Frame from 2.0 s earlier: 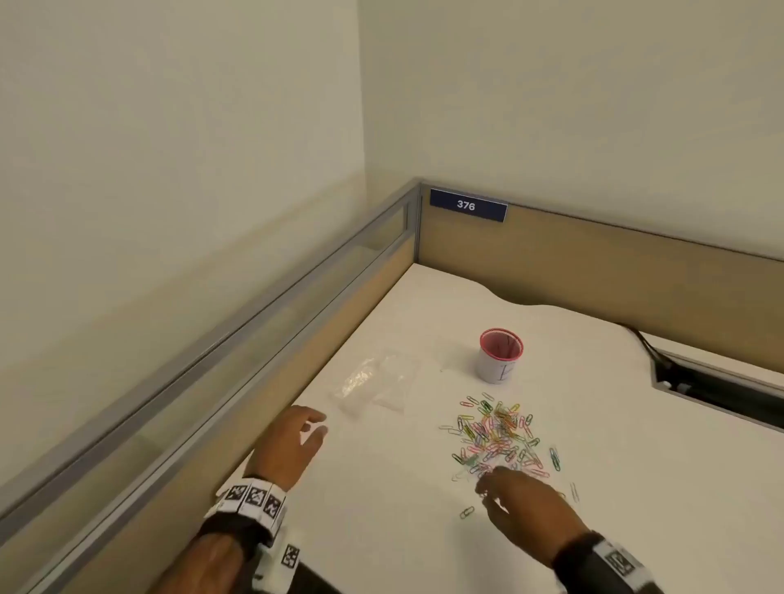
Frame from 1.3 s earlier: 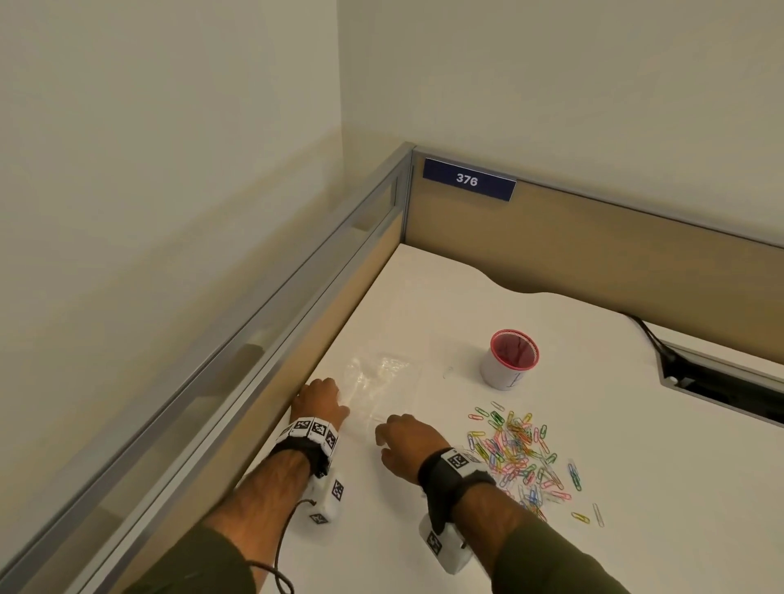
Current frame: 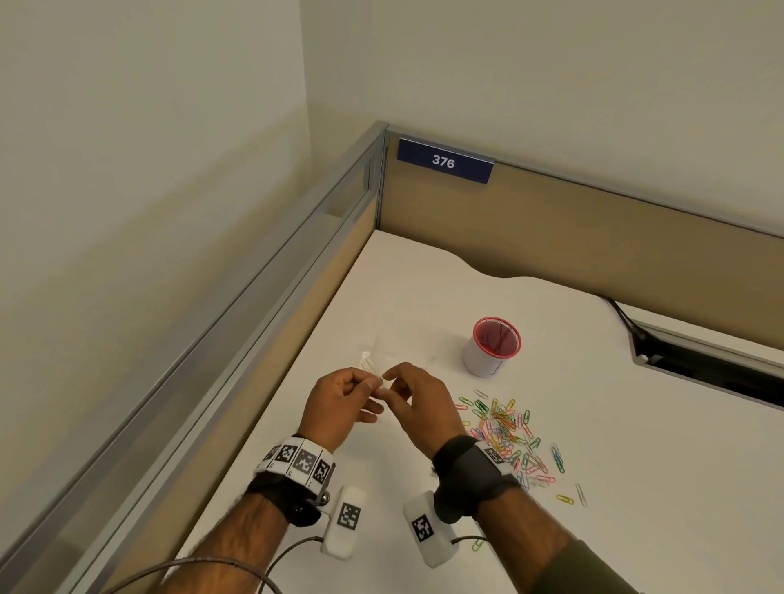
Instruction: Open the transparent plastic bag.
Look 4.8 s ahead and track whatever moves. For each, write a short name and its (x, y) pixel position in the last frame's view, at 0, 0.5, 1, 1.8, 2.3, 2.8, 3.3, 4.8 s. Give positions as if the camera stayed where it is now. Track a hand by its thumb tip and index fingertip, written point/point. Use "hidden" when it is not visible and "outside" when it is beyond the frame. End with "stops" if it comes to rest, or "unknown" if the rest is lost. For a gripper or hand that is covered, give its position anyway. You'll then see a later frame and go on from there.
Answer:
transparent plastic bag: (375, 370) (380, 371) (382, 369) (399, 374) (395, 397) (402, 384) (390, 376) (367, 376)
left hand: (372, 381)/(377, 386) (378, 382)/(382, 383) (384, 377)/(385, 389) (379, 390)/(369, 403) (431, 439)/(396, 343) (426, 408)/(400, 337) (410, 395)/(401, 345) (386, 382)/(371, 356)
right hand: (379, 386)/(383, 381) (390, 380)/(384, 382) (397, 378)/(393, 382) (430, 370)/(427, 370) (399, 393)/(397, 389) (413, 370)/(409, 370) (385, 385)/(385, 385) (441, 389)/(425, 363)

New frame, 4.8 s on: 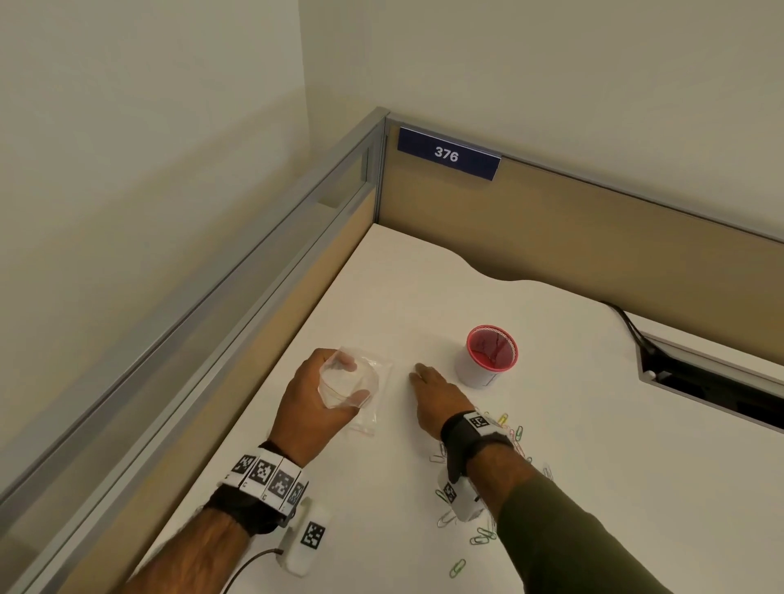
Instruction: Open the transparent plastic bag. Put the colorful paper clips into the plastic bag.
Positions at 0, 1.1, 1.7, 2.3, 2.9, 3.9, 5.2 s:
transparent plastic bag: (348, 385) (376, 415) (401, 421) (411, 426) (399, 418) (414, 412) (414, 413)
colorful paper clips: (505, 438) (464, 473) (473, 489) (473, 489) (467, 470) (472, 476) (474, 482)
left hand: (364, 396)/(349, 368) (391, 437)/(379, 405) (413, 446)/(403, 410) (424, 447)/(415, 417) (410, 441)/(401, 410) (425, 434)/(415, 403) (425, 433)/(416, 402)
right hand: (428, 400)/(413, 371) (464, 465)/(471, 439) (494, 430)/(488, 428) (459, 406)/(450, 400) (471, 467)/(486, 460) (499, 452)/(492, 458) (517, 423)/(509, 414)

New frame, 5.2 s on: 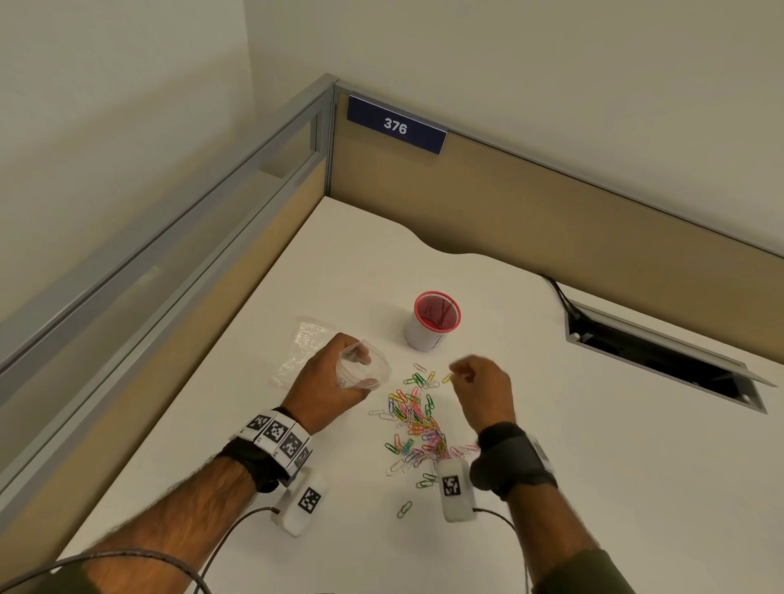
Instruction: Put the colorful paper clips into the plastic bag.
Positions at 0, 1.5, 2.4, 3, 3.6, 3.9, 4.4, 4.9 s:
transparent plastic bag: (363, 367) (356, 368) (350, 366) (344, 367) (342, 366) (346, 368) (359, 371) (363, 367)
colorful paper clips: (418, 425) (422, 423) (414, 418) (407, 422) (400, 430) (415, 431) stops
left hand: (373, 385)/(364, 357) (369, 386)/(360, 358) (360, 382)/(353, 355) (355, 382)/(346, 353) (353, 384)/(344, 356) (357, 387)/(348, 357) (380, 386)/(368, 354) (375, 383)/(366, 357)
right hand: (458, 374)/(451, 367) (445, 401)/(441, 398) (446, 366)/(437, 362) (413, 391)/(407, 377) (407, 411)/(404, 406) (419, 386)/(415, 386) (360, 346)/(357, 340) (413, 344)/(399, 337)

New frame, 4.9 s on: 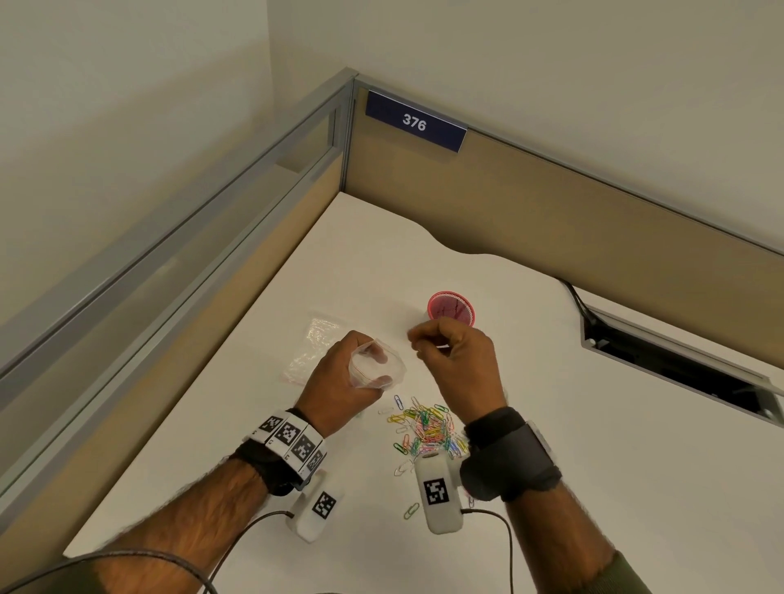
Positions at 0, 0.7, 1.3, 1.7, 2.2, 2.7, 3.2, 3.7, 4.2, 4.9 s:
transparent plastic bag: (375, 366) (371, 367) (371, 368) (373, 372) (370, 372) (364, 364) (365, 370) (361, 386) (388, 409) (402, 394)
colorful paper clips: (428, 430) (413, 427) (423, 433) (420, 434) (420, 434) (420, 434) (419, 434) (422, 438) (426, 435) (441, 448)
left hand: (386, 382)/(378, 356) (382, 384)/(373, 356) (381, 384)/(372, 358) (384, 388)/(375, 361) (380, 387)/(373, 362) (373, 381)/(366, 353) (374, 387)/(366, 359) (373, 403)/(362, 376) (402, 423)/(390, 398) (414, 410)/(405, 384)
right hand: (427, 345)/(414, 338) (428, 431)/(424, 420) (442, 407)/(437, 406) (405, 356)/(401, 347) (431, 357)/(416, 351) (468, 460)/(478, 443) (440, 459)/(425, 451) (440, 453)/(431, 448) (443, 443)/(443, 437) (465, 386)/(464, 377)

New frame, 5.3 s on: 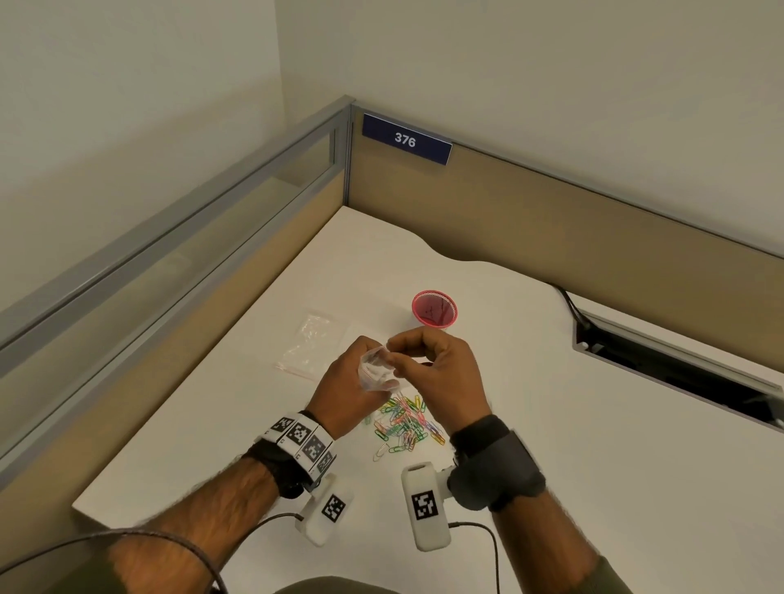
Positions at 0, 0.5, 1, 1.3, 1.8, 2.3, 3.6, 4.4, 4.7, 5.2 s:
transparent plastic bag: (377, 371) (355, 367) (358, 364) (360, 365) (358, 366) (362, 364) (353, 364) (343, 362) (347, 366) (354, 364)
colorful paper clips: (405, 424) (396, 417) (393, 423) (403, 425) (395, 424) (401, 426) (397, 424) (398, 425) (389, 430) (395, 431)
left hand: (396, 384)/(387, 359) (365, 381)/(357, 358) (367, 378)/(358, 353) (370, 380)/(361, 356) (366, 382)/(359, 357) (370, 379)/(363, 356) (362, 379)/(353, 354) (353, 377)/(345, 354) (357, 381)/(348, 357) (362, 380)/(354, 356)
right hand: (391, 353)/(390, 345) (396, 427)/(405, 394) (411, 415)/(411, 417) (434, 412)/(425, 412) (417, 430)/(416, 424) (423, 377)/(423, 370) (421, 429)/(424, 429) (398, 440)/(401, 408) (397, 422)/(394, 418) (422, 392)/(418, 386)

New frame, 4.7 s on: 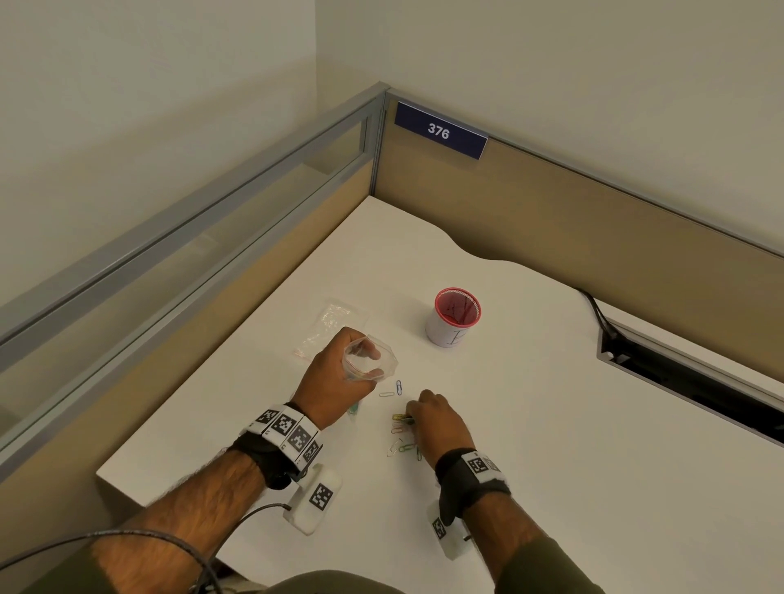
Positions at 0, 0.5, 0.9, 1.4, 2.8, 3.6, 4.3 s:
left hand: (378, 376)/(371, 351) (383, 375)/(376, 350) (396, 378)/(389, 350) (384, 369)/(377, 344) (368, 370)/(361, 346) (394, 376)/(387, 351) (380, 376)/(373, 351)
right hand: (413, 419)/(410, 415) (442, 392)/(439, 386) (398, 340)/(392, 331) (450, 356)/(440, 353) (417, 423)/(416, 419) (409, 336)/(412, 333) (446, 425)/(445, 412)

